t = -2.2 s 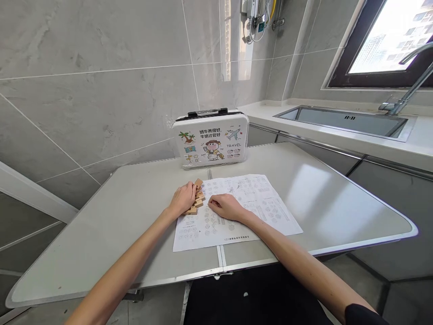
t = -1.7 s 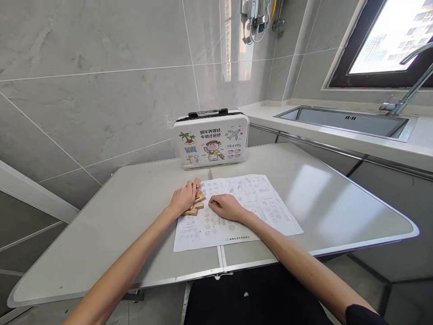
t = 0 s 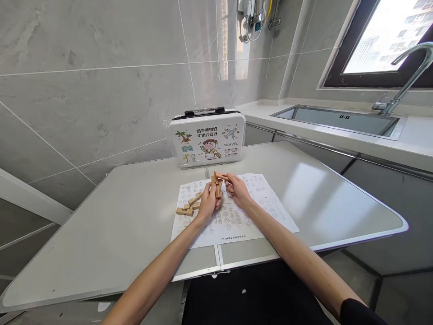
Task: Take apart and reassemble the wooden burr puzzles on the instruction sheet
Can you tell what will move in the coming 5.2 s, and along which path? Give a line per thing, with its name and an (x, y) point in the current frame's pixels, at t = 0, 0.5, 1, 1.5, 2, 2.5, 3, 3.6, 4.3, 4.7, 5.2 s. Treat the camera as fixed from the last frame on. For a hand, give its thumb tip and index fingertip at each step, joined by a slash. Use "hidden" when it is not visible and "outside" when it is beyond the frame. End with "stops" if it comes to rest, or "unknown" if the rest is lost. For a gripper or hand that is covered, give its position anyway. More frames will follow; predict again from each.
dark notched wooden puzzle piece: (218, 190) (218, 191) (217, 190) (215, 190) (213, 188) (212, 189) (210, 188) (214, 195) (207, 182) (196, 179) (199, 180)
dark notched wooden puzzle piece: hidden hidden hidden (222, 186) (217, 187) (221, 183) (223, 181) (219, 188) (223, 192) (219, 200) (229, 205)
left hand: (217, 182)/(219, 187) (218, 182)/(217, 190) (218, 183)/(217, 190) (226, 188)/(224, 194) (223, 186)/(221, 195) (223, 187)/(223, 191) (217, 184)/(221, 189) (211, 182)/(221, 194) (215, 181)/(213, 184) (207, 176)/(205, 185) (209, 177)/(204, 188)
right hand: (227, 172)/(228, 179) (222, 175)/(224, 182) (221, 177)/(219, 180) (226, 173)/(225, 178) (222, 177)/(221, 179) (226, 173)/(226, 178) (228, 172)/(228, 180) (222, 181)/(225, 181) (227, 186)/(222, 177) (219, 192)/(213, 184) (219, 181)/(221, 193)

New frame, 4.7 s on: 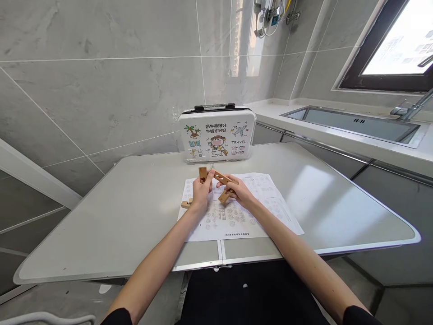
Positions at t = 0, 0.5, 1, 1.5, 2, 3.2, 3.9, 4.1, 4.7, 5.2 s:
dark slotted wooden puzzle piece: (222, 178) (225, 180) (224, 172) (226, 172) (223, 175) (222, 173) (220, 171) (219, 173) (229, 184) (227, 190)
dark notched wooden puzzle piece: (203, 173) (206, 174) (213, 174) (221, 178) (219, 178) (222, 174) (221, 170) (221, 170) (233, 185) (232, 190)
dark notched wooden puzzle piece: (225, 196) (234, 201) (229, 194) (231, 192) (231, 194) (229, 195) (228, 185) (231, 172) (235, 167) (233, 177)
left hand: (214, 170)/(211, 180) (216, 172)/(210, 183) (215, 171)/(215, 179) (222, 176)/(223, 183) (220, 177)/(218, 176) (219, 175)/(218, 182) (218, 175)/(216, 175) (218, 175)/(217, 178) (226, 180)/(225, 186) (225, 180)/(224, 188)
right hand: (225, 187)/(219, 179) (225, 176)/(226, 188) (228, 173)/(229, 182) (230, 175)/(235, 180) (228, 175)/(230, 182) (227, 177)/(228, 182) (231, 173)/(236, 176) (237, 171)/(240, 170) (240, 167)/(242, 169) (235, 169)/(238, 178)

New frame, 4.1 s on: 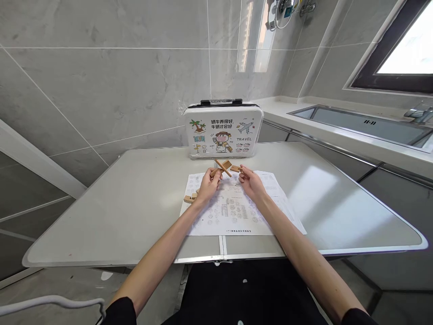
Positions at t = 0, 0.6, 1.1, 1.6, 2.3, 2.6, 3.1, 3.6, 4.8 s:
dark slotted wooden puzzle piece: (223, 169) (233, 181) (231, 186) (230, 188) (228, 187) (226, 187) (225, 188) (226, 186) (228, 181)
dark notched wooden puzzle piece: (225, 166) (236, 181) (235, 186) (234, 187) (233, 187) (232, 186) (232, 187) (234, 187) hidden
dark notched wooden puzzle piece: (235, 169) (240, 163) (237, 173) (238, 175) (232, 177) (231, 177) (232, 179) (232, 180) hidden
left hand: (222, 171)/(221, 174) (230, 176)/(229, 183) (230, 176)/(227, 184) (229, 177)/(227, 184) (228, 175)/(224, 183) (226, 174)/(224, 181) (227, 174)/(224, 182) (228, 175)/(225, 183) (235, 183)/(230, 173)
right hand: (241, 168)/(245, 167) (245, 163)/(246, 166) (240, 165)/(243, 174) (236, 169)/(239, 175) (231, 173)/(234, 178) (231, 172)/(237, 182) (231, 172)/(237, 182) (233, 173)/(238, 180) (228, 178)/(232, 183)

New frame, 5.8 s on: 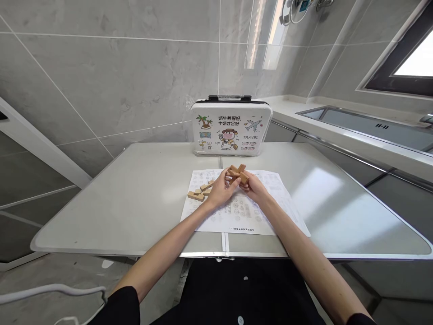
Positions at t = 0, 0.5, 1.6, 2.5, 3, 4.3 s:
white instruction sheet: (244, 201) (244, 201) (244, 201) (246, 201) (247, 202) (255, 202)
dark slotted wooden puzzle piece: (238, 174) (256, 168) (270, 169) stops
light notched wooden puzzle piece: (196, 196) (196, 196) (196, 196) (196, 196) hidden (213, 198)
left hand: (240, 179)/(234, 169) (241, 185)/(236, 173) (227, 179)/(227, 170) (222, 182)/(218, 174) (222, 178)/(218, 172) (220, 170)/(220, 173)
right hand: (238, 171)/(242, 177) (254, 166)/(258, 172) (240, 173)/(245, 172) (239, 176)/(241, 173) (237, 177)/(239, 175) (212, 203)/(210, 193)

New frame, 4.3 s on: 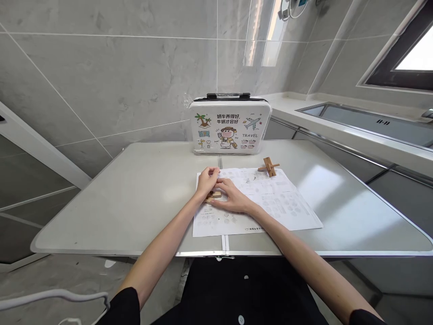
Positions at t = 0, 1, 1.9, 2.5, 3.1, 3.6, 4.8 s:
light wooden puzzle piece: hidden hidden (228, 182) (234, 180) (229, 171) (226, 171) (232, 165)
light wooden puzzle piece: hidden hidden (223, 177) (221, 177) (215, 164) (219, 164) (220, 172)
light notched wooden puzzle piece: (212, 197) (208, 199) (222, 184) stops
left hand: (219, 169)/(220, 172) (216, 163)/(218, 169) (219, 173)/(221, 174) (219, 177)/(217, 181) (213, 161)/(217, 169) (222, 167)/(222, 171) (219, 161)/(224, 179)
right hand: (212, 202)/(210, 192) (210, 208)/(205, 194) (224, 187)/(225, 179) (235, 183)/(236, 180) (234, 168)/(231, 173) (230, 173)/(228, 170) (228, 175)/(228, 170)

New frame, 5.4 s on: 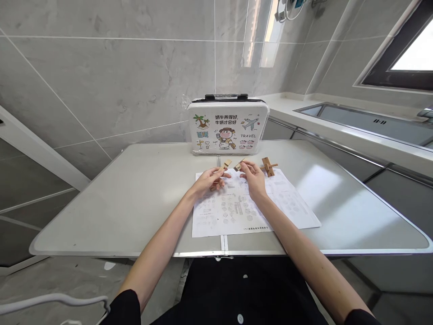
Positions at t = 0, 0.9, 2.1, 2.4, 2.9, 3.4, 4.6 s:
light wooden puzzle piece: (238, 167) (233, 175) (234, 175) (234, 175) (234, 177) (235, 174) (234, 165)
light wooden puzzle piece: (225, 165) (218, 173) (220, 170) (221, 168) (227, 171) (227, 171) (226, 166)
left hand: (226, 171)/(227, 174) (216, 174)/(216, 175) (221, 174)/(221, 172) (222, 172)/(221, 169) (225, 168)/(225, 181) (229, 172)/(229, 176) (222, 166)/(220, 172)
right hand: (242, 164)/(242, 163) (234, 169)/(234, 169) (233, 169)/(236, 168) (233, 170)/(236, 169) (234, 169)/(234, 165) (236, 168)/(235, 166) (239, 165)/(238, 164)

